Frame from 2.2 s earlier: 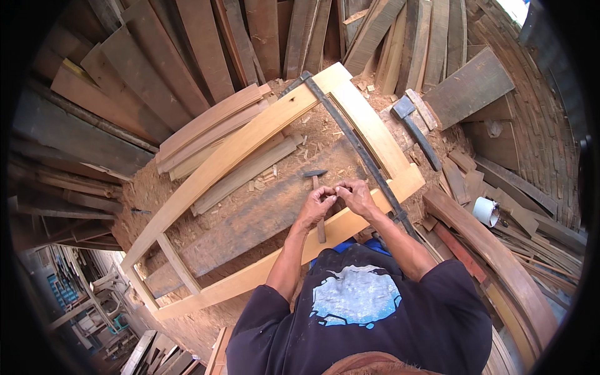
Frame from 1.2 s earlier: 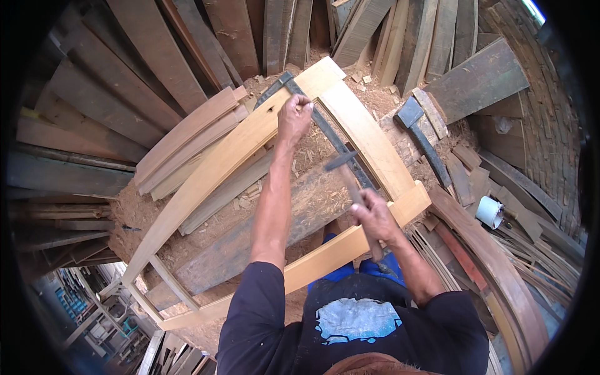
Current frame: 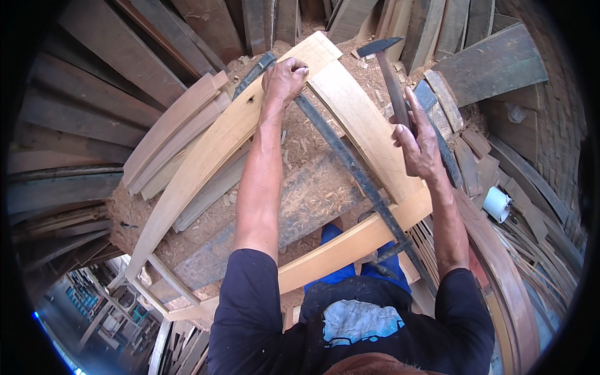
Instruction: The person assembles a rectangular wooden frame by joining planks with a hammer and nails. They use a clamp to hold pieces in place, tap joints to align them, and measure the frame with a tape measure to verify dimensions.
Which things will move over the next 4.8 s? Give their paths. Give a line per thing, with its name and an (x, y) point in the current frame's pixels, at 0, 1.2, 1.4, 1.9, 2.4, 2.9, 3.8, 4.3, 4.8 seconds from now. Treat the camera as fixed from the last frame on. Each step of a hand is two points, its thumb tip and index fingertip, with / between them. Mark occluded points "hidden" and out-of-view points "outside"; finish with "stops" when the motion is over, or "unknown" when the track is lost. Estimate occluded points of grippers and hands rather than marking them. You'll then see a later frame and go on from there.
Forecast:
wooden-handled hammer: (392, 82) (341, 69) (338, 81) (362, 65) (342, 88) (364, 80) (391, 148) (431, 180) (438, 216)
left hand: (305, 69)/(303, 67) (303, 68)/(302, 65) (241, 72)/(238, 71) (241, 86)/(239, 92) (241, 83)/(240, 90) (239, 83)/(239, 88) (345, 170)/(344, 159) (400, 220)/(395, 199) (407, 254)/(411, 252)
right hand: (402, 126)/(408, 92) (356, 113)/(356, 77) (357, 114)/(358, 87) (355, 110)/(366, 83) (355, 115)/(367, 115) (354, 116)/(365, 112) (376, 189)/(382, 186) (407, 223)/(411, 217) (439, 248)/(436, 230)

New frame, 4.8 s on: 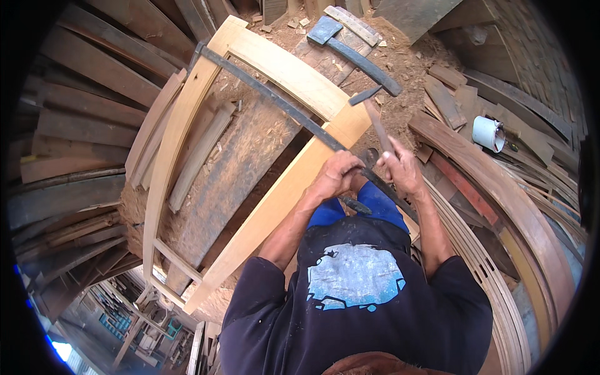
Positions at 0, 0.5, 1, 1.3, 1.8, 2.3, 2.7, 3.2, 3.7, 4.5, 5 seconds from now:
wooden-handled hammer: (378, 124) (378, 84) (372, 101) (386, 104) (385, 116) (362, 131) (369, 127) (386, 150) (366, 129) (367, 129) (371, 147)
left hand: (358, 173)/(359, 167) (318, 117)/(318, 115) (323, 112)/(321, 109) (331, 118)/(330, 116) (331, 119)/(330, 116) (336, 120)/(333, 119) (325, 119)/(320, 116) (309, 114)/(305, 124) (309, 118)/(301, 127) (313, 113)/(302, 122) (332, 142)/(304, 128)
right hand: (386, 155)/(384, 141) (388, 101)/(380, 93) (385, 116)/(378, 103) (393, 137)/(393, 113) (392, 149)/(398, 121) (381, 157)/(379, 133) (383, 155)/(388, 127) (377, 158)/(385, 150) (378, 154)/(386, 149) (379, 152)/(387, 147) (382, 173)/(381, 159)

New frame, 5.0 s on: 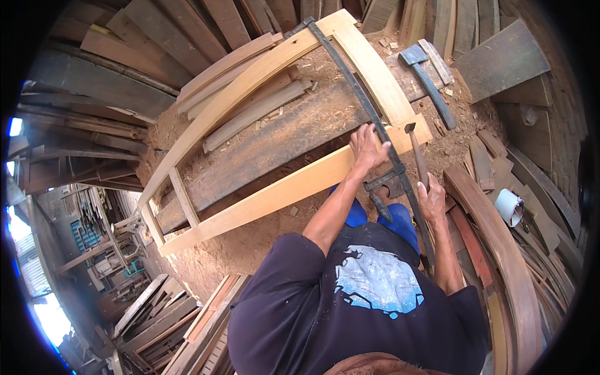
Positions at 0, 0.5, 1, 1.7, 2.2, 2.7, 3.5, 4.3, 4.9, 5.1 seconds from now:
wooden-handled hammer: (419, 159) (303, 153) (294, 162) (308, 162) (266, 163) (222, 174) (209, 155) hidden hidden hidden
dark-handled hatchet: (427, 82) (427, 82) (430, 82) (411, 86) (275, 157) (232, 164) (218, 155) stops
left hand: (387, 145)/(369, 124) (309, 142)/(307, 142) (300, 153)/(299, 153) (316, 155)/(315, 152) (264, 156)/(269, 151) (221, 169)/(218, 165) (269, 156)/(274, 154) (375, 146)/(360, 142) (371, 143)/(360, 138) (363, 147)/(353, 145)
right hand: (421, 184)/(423, 173) (382, 148)/(390, 133) (444, 125)/(460, 111) (415, 118)/(421, 124) (277, 184)/(286, 184) (231, 176)/(238, 168) (316, 178)/(322, 178) (365, 209)/(368, 213) stops

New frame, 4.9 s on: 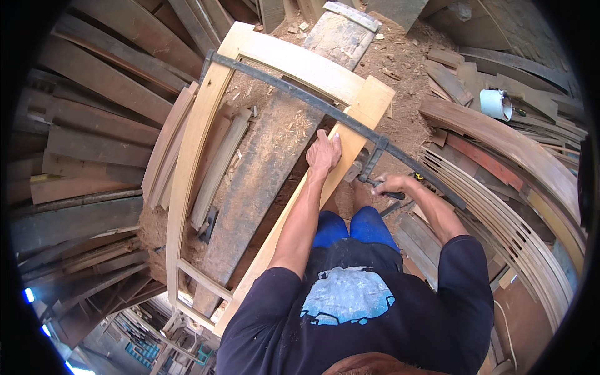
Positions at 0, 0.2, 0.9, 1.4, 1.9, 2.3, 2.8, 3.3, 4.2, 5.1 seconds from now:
left hand: (336, 134)/(324, 136) (331, 143)/(321, 147) (334, 139)/(325, 144) (330, 142)/(321, 149) stops

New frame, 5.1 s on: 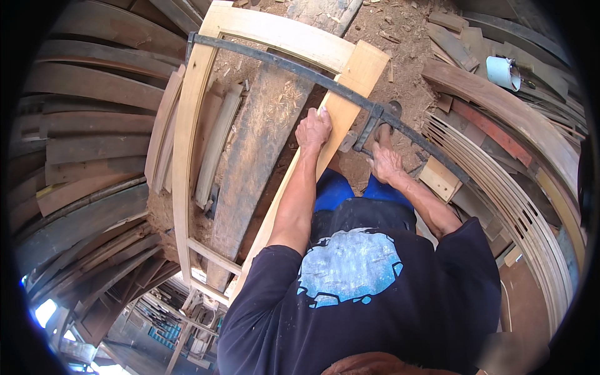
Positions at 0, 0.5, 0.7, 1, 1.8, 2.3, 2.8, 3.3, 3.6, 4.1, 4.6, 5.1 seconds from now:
long metal bar clamp: (342, 91) (342, 91) (342, 91) (342, 91) (316, 83) (302, 75) (366, 55) (503, 123) (469, 159) (492, 160) (555, 138) (517, 122)
left hand: (323, 109)/(315, 116) (324, 109)/(315, 116) (322, 109)/(313, 115) (322, 111)/(314, 117) (305, 97)/(310, 100) (252, 59)/(269, 56) (308, 11)/(333, 19) (461, 27)/(470, 44) (441, 66)/(447, 75) (432, 77)/(439, 81) (457, 82)/(455, 89) (375, 120)/(370, 123)
right hand: (372, 159)/(376, 148) (372, 160)/(375, 152) (373, 161)/(371, 153) (369, 149)/(374, 130) (376, 123)/(379, 117) (380, 121)/(385, 121) (438, 132)/(448, 131) (528, 190)/(530, 192) (515, 210)/(514, 205) (546, 226)/(543, 211) (575, 144)/(564, 137) (533, 120)/(526, 126)

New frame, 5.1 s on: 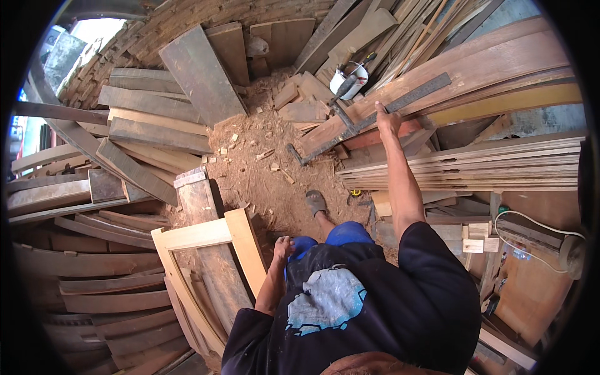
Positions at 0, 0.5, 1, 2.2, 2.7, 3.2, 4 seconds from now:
rectangular wooden frame: (214, 281) (214, 281) (214, 281) (183, 306) (215, 319) (192, 308) (263, 317)
left hand: (287, 234)/(289, 236) (294, 220)/(295, 220) (236, 269)/(239, 264) (174, 241)/(176, 237) (175, 241)/(175, 238) (175, 241)/(177, 237) (246, 337)/(246, 341)
right hand: (375, 103)/(380, 111) (351, 135)/(353, 139) (245, 209)/(244, 200) (227, 232)/(210, 216) (192, 216)/(190, 203) (172, 218)/(177, 214) (167, 204)/(171, 194)

